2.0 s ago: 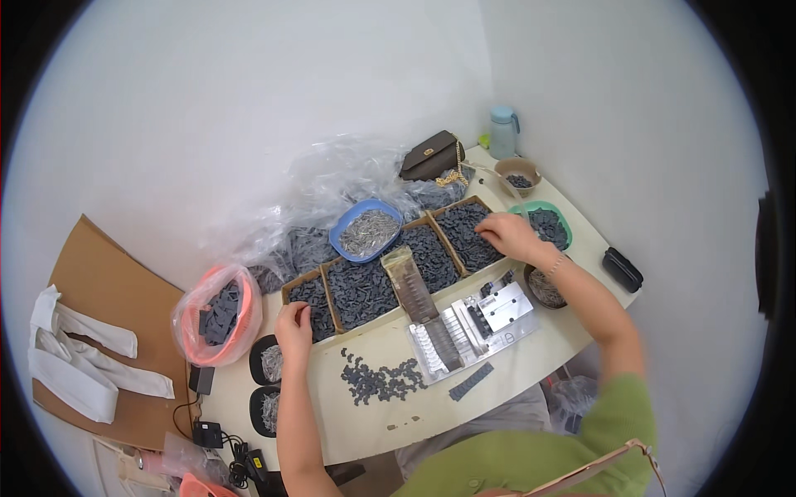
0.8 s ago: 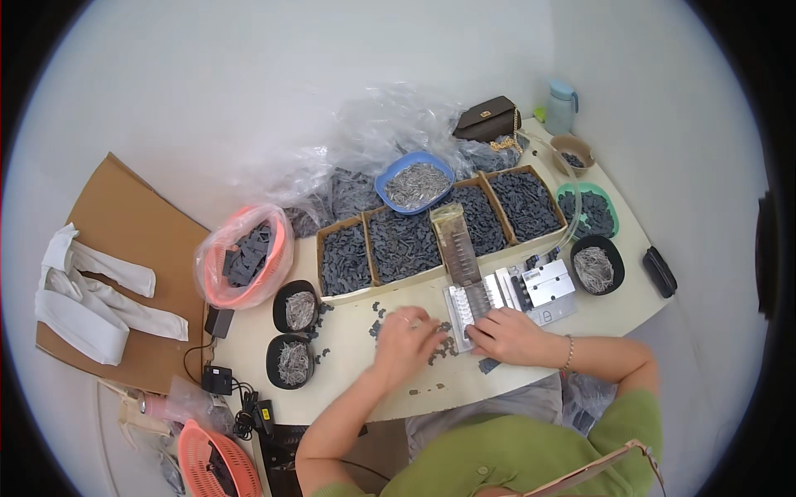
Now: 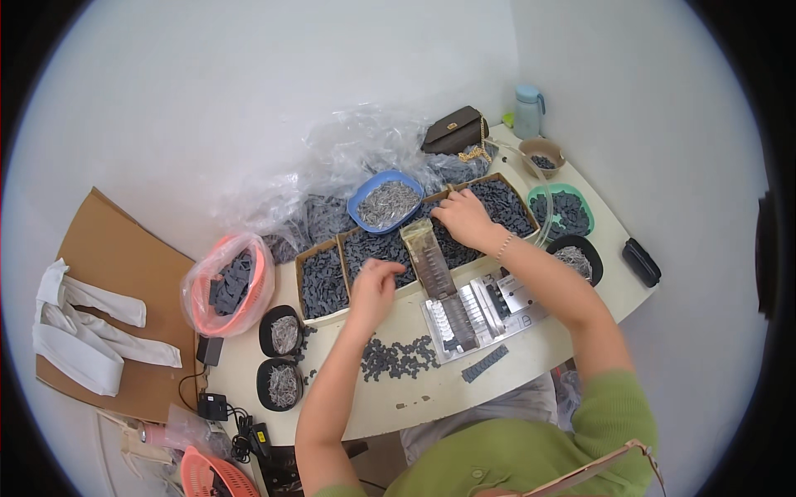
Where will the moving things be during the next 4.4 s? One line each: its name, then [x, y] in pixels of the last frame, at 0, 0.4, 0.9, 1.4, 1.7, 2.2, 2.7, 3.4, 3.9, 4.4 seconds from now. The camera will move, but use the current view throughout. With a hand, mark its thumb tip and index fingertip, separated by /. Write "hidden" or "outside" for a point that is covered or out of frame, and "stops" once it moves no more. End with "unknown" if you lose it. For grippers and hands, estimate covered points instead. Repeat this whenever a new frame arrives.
black bowl of metal pins: [281, 332] [281, 332] [281, 332] [281, 332] [281, 332] [281, 332] [281, 332] [264, 330] [258, 316] [277, 329]
small bunch of gray links: [307, 335] [307, 335] [307, 335] [307, 335] [307, 335] [307, 335] [307, 335] [308, 332] [309, 330] [337, 366]
left hand: [391, 278]/[398, 269] [446, 341]/[447, 334] [457, 356]/[449, 334] [465, 360]/[455, 334] [462, 360]/[453, 333] [387, 366]/[382, 350] [348, 384]/[321, 367] [338, 358]/[304, 344] [320, 341]/[303, 320] [349, 372]/[326, 350]
right hand: [446, 219]/[442, 219] [446, 227]/[445, 229] [447, 228]/[443, 227] [455, 292]/[442, 291] [453, 316]/[446, 315] [454, 334]/[447, 328] [405, 337]/[387, 332] [291, 336]/[285, 333] [286, 326]/[278, 319] [302, 337]/[298, 333]

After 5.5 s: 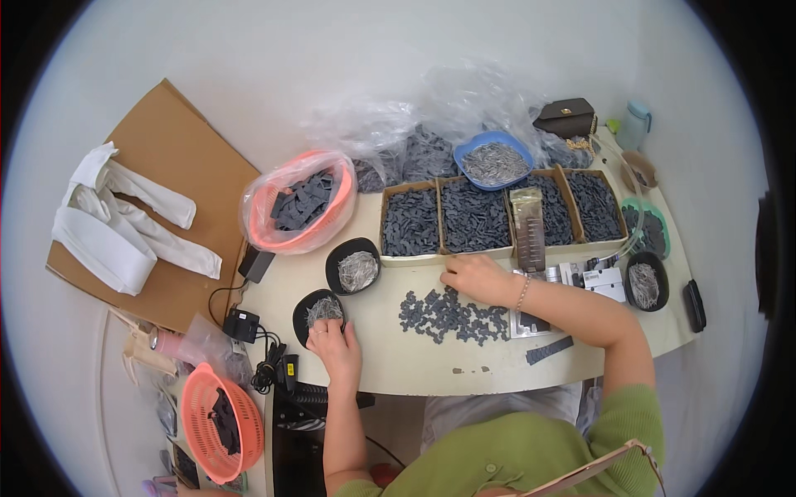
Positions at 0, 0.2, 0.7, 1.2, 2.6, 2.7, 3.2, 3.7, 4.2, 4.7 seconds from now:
black bowl of metal pins: [320, 317] [322, 321] [338, 319] stops
left hand: [350, 326]/[341, 322] [369, 329]/[352, 316] [437, 311]/[415, 272] [373, 275]/[366, 271] [427, 310]/[425, 296] [448, 308]/[449, 295] [492, 296]/[494, 290] [512, 329]/[525, 311] [439, 289]/[439, 282] [442, 283]/[446, 276]
right hand: [458, 282]/[453, 281] [486, 286]/[477, 286] [502, 336]/[492, 333] [606, 217]/[601, 210] [521, 281]/[518, 276] [533, 285]/[529, 281] [533, 325]/[522, 314] [521, 285]/[511, 279] [487, 284]/[478, 281] [535, 290]/[533, 285]

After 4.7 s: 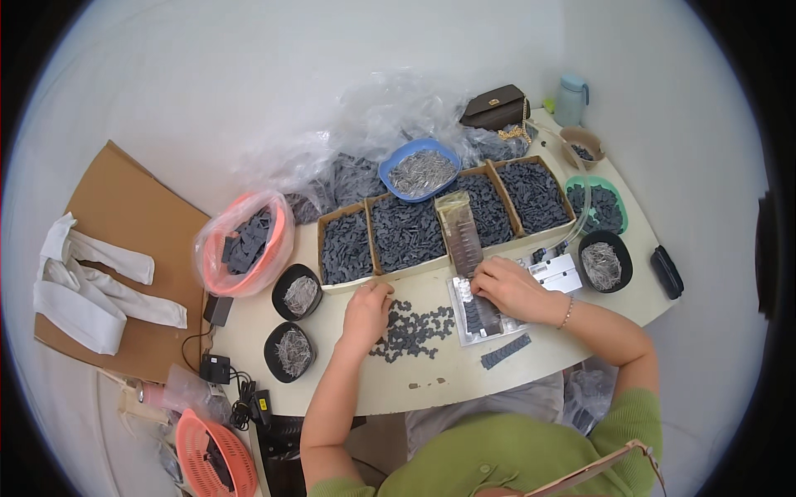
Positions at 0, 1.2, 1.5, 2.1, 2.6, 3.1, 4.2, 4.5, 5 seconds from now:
left hand: [388, 301]/[390, 294] [460, 312]/[466, 296] [410, 311]/[411, 303] [460, 313]/[469, 294] [448, 319]/[466, 296] [432, 330]/[447, 307] [279, 354]/[275, 353] [459, 332]/[457, 329] [485, 348]/[490, 323]
right hand: [480, 293]/[478, 289] [606, 203]/[600, 190] [603, 212]/[600, 206] [502, 285]/[495, 276] [477, 280]/[471, 272] [475, 286]/[473, 282] [558, 263]/[553, 251] [595, 266]/[594, 263] [608, 262]/[605, 254]

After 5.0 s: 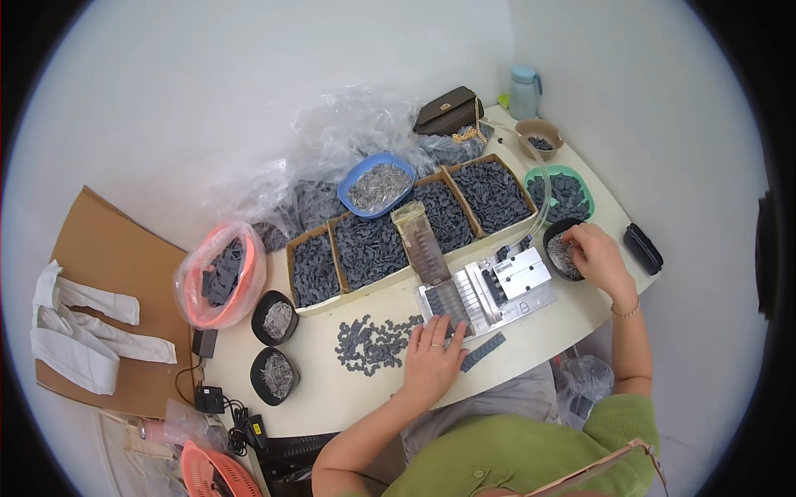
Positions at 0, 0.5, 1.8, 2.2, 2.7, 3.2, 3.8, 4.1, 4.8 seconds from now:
left hand: [462, 351]/[462, 325] [441, 351]/[436, 327] [273, 329]/[270, 326] [267, 326]/[264, 326] [273, 326]/[269, 326] [269, 313]/[266, 315] [412, 340]/[407, 339] [426, 350]/[422, 347] [429, 346]/[425, 344]
right hand: [577, 248]/[572, 241] [468, 325]/[458, 320] [405, 211]/[401, 204] [466, 313]/[458, 308] [463, 322]/[453, 323] [463, 303]/[453, 300] [464, 321]/[456, 323] stops

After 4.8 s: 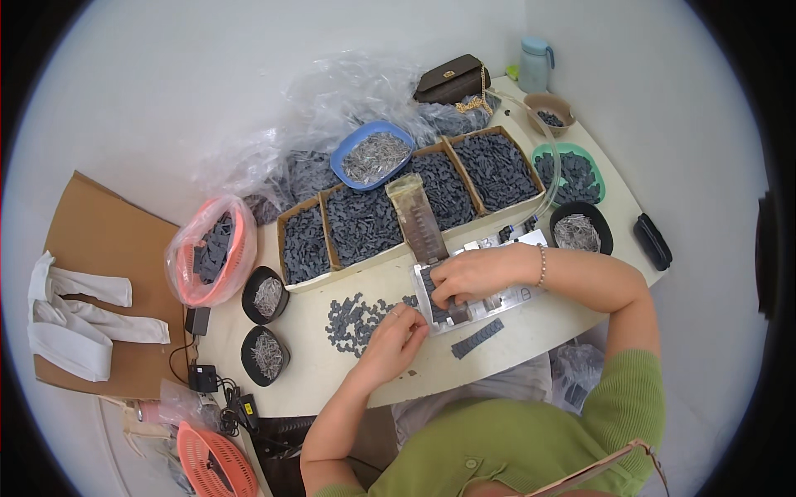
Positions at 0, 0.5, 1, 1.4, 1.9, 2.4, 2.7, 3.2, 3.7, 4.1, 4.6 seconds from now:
left hand: [424, 329]/[419, 326] [423, 326]/[418, 323] [430, 317]/[425, 314] [423, 315]/[419, 314] [420, 309]/[416, 308] [425, 308]/[420, 306] [437, 300]/[432, 297] [444, 311]/[445, 297] [465, 339]/[442, 291] [459, 337]/[441, 292] [444, 326]/[427, 287]
right hand: [459, 304]/[449, 305] [458, 304]/[454, 303] [580, 159]/[576, 148] [579, 239]/[579, 234] [480, 293]/[473, 288] [467, 317]/[459, 300] [471, 335]/[462, 307] [478, 319]/[471, 295] [397, 165]/[395, 160] [384, 178]/[380, 177] [390, 169]/[392, 165]

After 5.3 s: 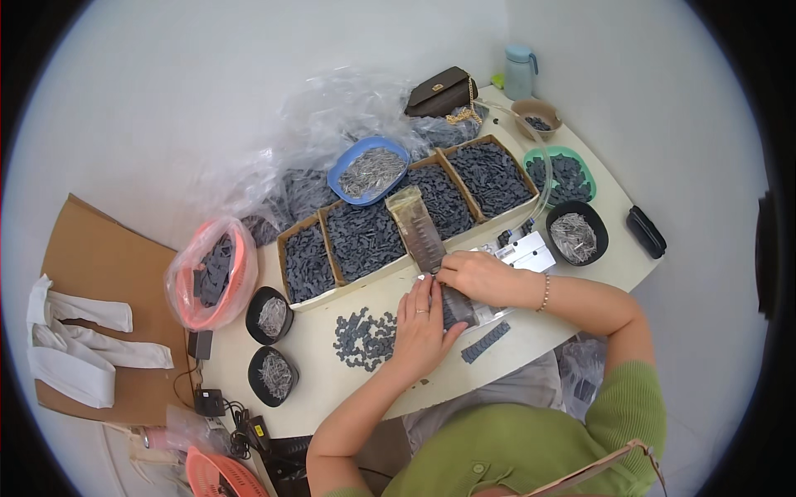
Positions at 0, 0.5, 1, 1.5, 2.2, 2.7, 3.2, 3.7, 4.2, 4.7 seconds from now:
hinged brown jig lid: [417, 230] [417, 230] [417, 230] [417, 230] [417, 230] [417, 230] [417, 230] [417, 230] [423, 232] [449, 296]
left hand: [460, 325]/[435, 282] [458, 328]/[444, 291] [445, 325]/[446, 295] [433, 320]/[445, 291] [461, 337]/[447, 299] [454, 332]/[450, 298] [456, 335]/[441, 303] [458, 343]/[444, 306] [449, 288]/[447, 282] [379, 328]/[381, 325]
right hand: [453, 285]/[445, 277] [472, 286]/[458, 276] [476, 299]/[461, 283] [474, 302]/[458, 283] [476, 300]/[457, 282] [475, 299]/[455, 282] [469, 297]/[460, 289] [407, 216]/[411, 212] [406, 193]/[410, 181] [474, 349]/[464, 342]

